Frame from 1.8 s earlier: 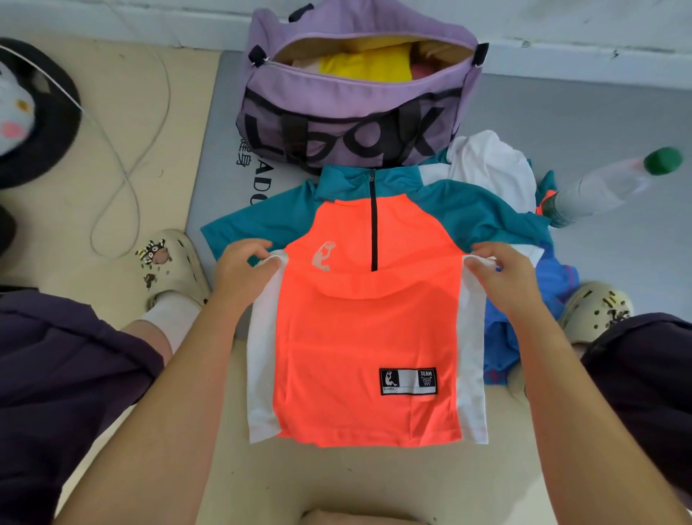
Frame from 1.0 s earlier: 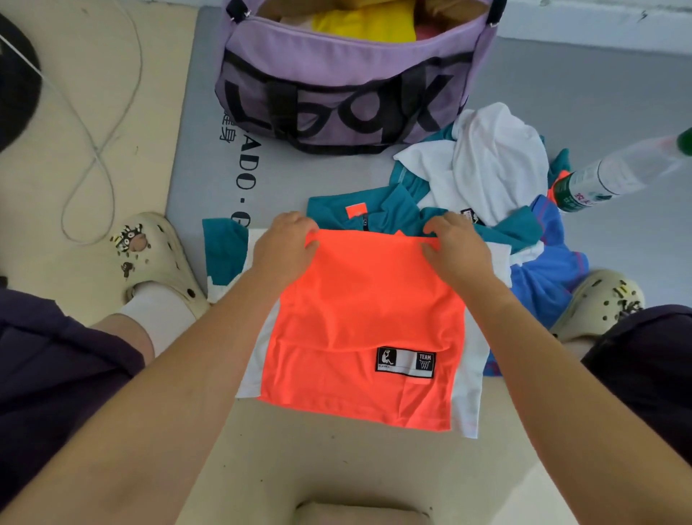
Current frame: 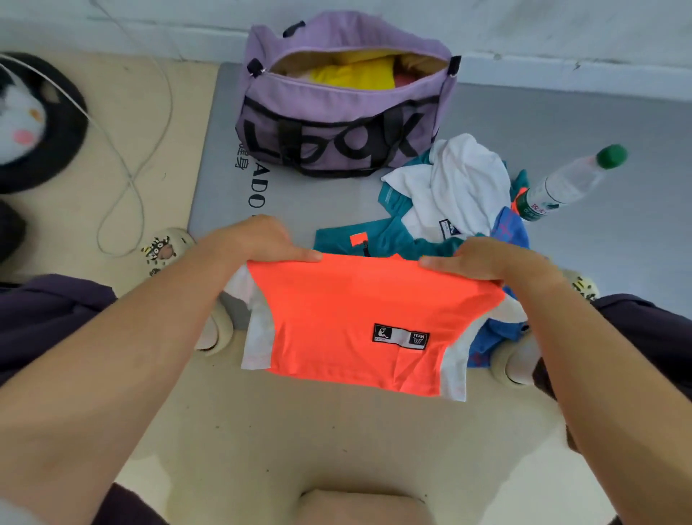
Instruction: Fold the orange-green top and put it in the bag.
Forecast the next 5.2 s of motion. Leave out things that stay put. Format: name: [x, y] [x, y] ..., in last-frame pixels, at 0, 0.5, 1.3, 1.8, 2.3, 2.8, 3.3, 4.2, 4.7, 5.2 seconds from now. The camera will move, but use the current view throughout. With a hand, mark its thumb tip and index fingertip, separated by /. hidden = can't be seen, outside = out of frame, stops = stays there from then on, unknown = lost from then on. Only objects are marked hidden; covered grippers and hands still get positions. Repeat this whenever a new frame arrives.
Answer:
orange and teal zip top: [362, 303] [380, 126] [363, 286] [360, 281] [357, 277] [358, 276] [363, 269] [371, 253] stops
left hand: [320, 254]/[274, 262] [260, 85]/[211, 89] [313, 292]/[309, 264] [314, 236]/[302, 229] [316, 239]/[306, 227] [357, 287]/[341, 251] [347, 277]/[328, 236] [240, 247]/[222, 253] [305, 239]/[305, 243] [296, 256]/[287, 262]
right hand: [419, 256]/[461, 276] [529, 78]/[553, 111] [417, 282]/[418, 257] [405, 234]/[411, 218] [403, 226]/[416, 223] [484, 234]/[489, 221] [369, 269]/[382, 229] [329, 267]/[337, 230] [348, 248]/[352, 265] [365, 241]/[371, 254]

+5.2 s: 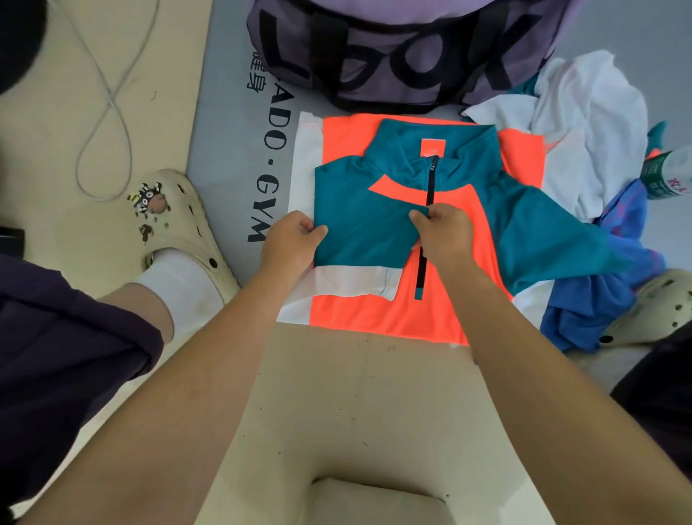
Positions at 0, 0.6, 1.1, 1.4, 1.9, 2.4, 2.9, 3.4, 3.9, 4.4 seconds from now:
orange and teal zip top: [416, 229] [418, 229] [414, 232] [417, 231] [424, 234] [439, 242] [419, 232] stops
left hand: [323, 223]/[313, 230] [312, 220]/[308, 229] [387, 253]/[358, 248] [458, 283]/[447, 238] [474, 283]/[447, 241] [573, 305]/[534, 269] [451, 205]/[449, 213] [450, 222]/[443, 225] [435, 268]/[436, 234] [418, 235]/[407, 222]
right hand: [415, 211]/[420, 228] [403, 233]/[417, 240] [511, 223]/[521, 212] [565, 239]/[581, 230] [590, 270]/[613, 270] [542, 247]/[529, 258] [519, 216]/[519, 203] [523, 231]/[544, 230] [538, 235]/[549, 212] [520, 226]/[539, 232]

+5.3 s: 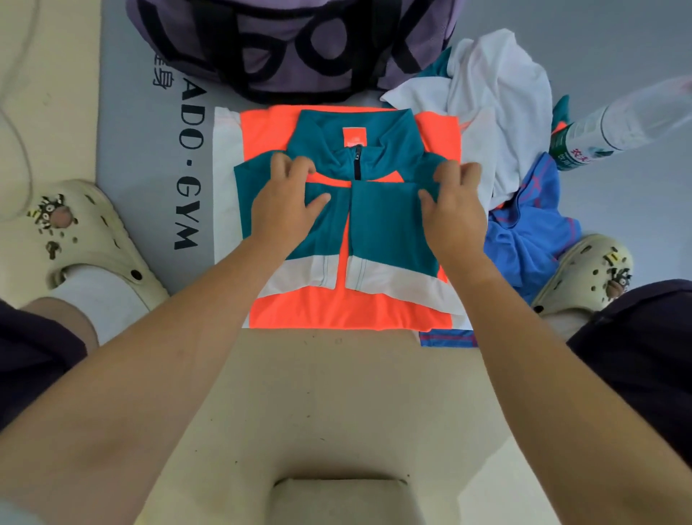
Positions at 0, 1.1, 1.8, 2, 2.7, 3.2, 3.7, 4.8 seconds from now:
orange and teal zip top: [348, 219] [344, 226] [327, 219] [303, 222] [278, 222] [315, 242] [324, 229] [332, 227]
left hand: [323, 194]/[308, 180] [420, 263]/[419, 267] [376, 236]/[369, 251] [287, 233]/[289, 240] [229, 257]/[228, 261] [283, 253]/[251, 278] [241, 162]/[238, 164] [305, 236]/[281, 244]
right hand: [424, 192]/[439, 180] [450, 243]/[450, 253] [405, 157]/[414, 162] [297, 150]/[311, 147] [321, 220]/[343, 233] [370, 243]/[398, 251] [351, 159]/[379, 151] [366, 223]/[392, 225]

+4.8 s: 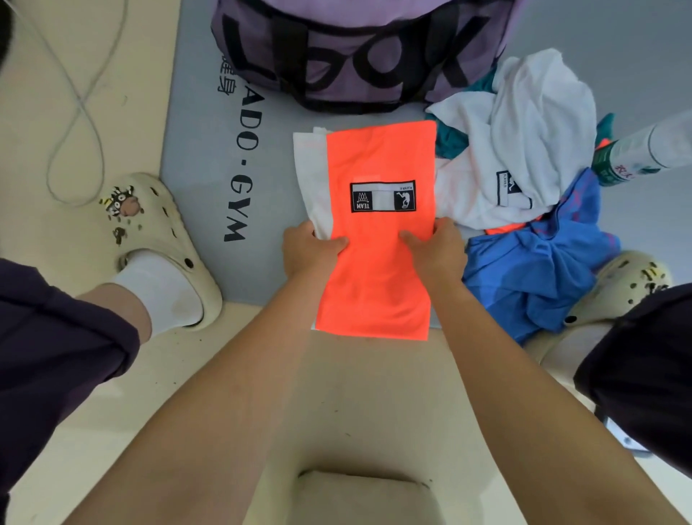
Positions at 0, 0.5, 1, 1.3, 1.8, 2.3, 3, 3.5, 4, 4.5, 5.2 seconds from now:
orange and teal zip top: [372, 229] [371, 229] [372, 227] [371, 227] [380, 222] [367, 216] [363, 220] [365, 224] [365, 224] [364, 223] [366, 229]
left hand: [346, 237]/[323, 243] [316, 220]/[323, 217] [321, 225]/[322, 196] [312, 224]/[321, 203] [323, 205]/[319, 207] [322, 186]/[307, 174] [339, 259]/[338, 271] [340, 269]/[337, 264] [352, 256]/[364, 276] [328, 264]/[323, 251] [312, 222]/[288, 198]
right hand: [404, 228]/[429, 231] [426, 224]/[431, 224] [428, 226]/[432, 208] [423, 244]/[420, 210] [445, 214]/[442, 197] [421, 184]/[440, 166] [402, 265]/[406, 291] [409, 276]/[414, 284] [388, 269]/[386, 272] [417, 264]/[423, 269] [425, 237]/[450, 222]

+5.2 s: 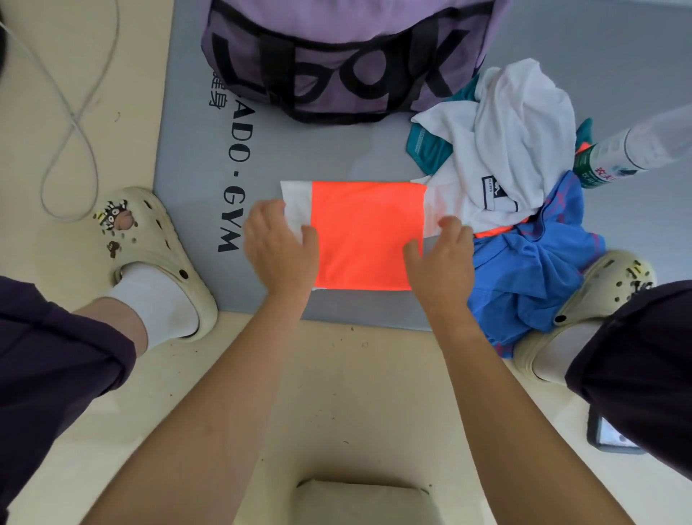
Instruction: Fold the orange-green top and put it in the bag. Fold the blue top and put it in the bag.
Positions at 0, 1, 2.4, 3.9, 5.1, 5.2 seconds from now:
orange and teal zip top: [357, 235] [361, 236] outside outside stops
blue top with pink seams: [530, 271] [530, 271] [530, 271] [507, 276] hidden hidden
left hand: [304, 229]/[280, 207] [339, 244]/[316, 251] [312, 3]/[286, 1] [450, 148]/[433, 126] unknown
right hand: [415, 240]/[439, 226] [381, 242]/[394, 258] [409, 7]/[429, 25] [538, 233]/[588, 230] unknown

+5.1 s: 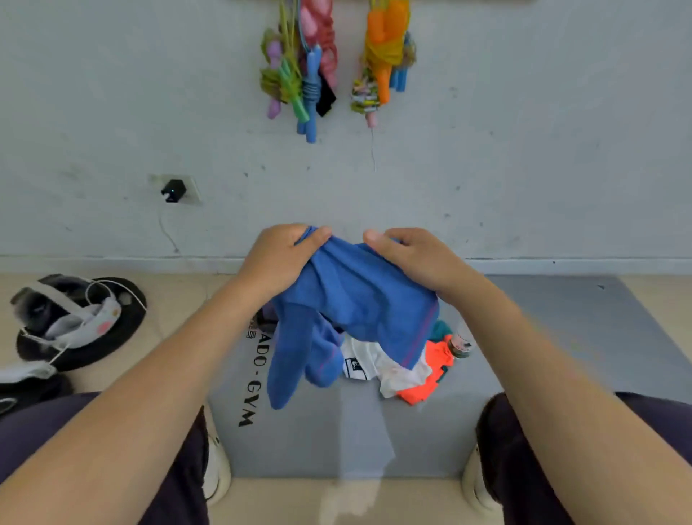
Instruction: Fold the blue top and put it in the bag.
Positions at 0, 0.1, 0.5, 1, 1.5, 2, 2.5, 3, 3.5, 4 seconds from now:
blue top with pink seams: [346, 303] [333, 308] [331, 334] [321, 291] [367, 347] [321, 308] [340, 324] [347, 361] [347, 345] [328, 357]
left hand: [328, 227]/[298, 251] [313, 219]/[286, 248] [334, 292]/[334, 299] [301, 226]/[333, 241] [331, 256]/[347, 255] [310, 239]/[325, 242] [331, 267]/[306, 268] [314, 239]/[307, 266] [356, 313]/[366, 303] [319, 258]/[327, 272]
right hand: [362, 235]/[388, 262] [352, 256]/[374, 267] [371, 260]/[386, 272] [337, 284]/[359, 295] [371, 245]/[357, 251] [333, 284]/[347, 291] [365, 255]/[363, 261] [362, 299]/[360, 301] [360, 291]/[352, 286] [379, 268]/[362, 268]

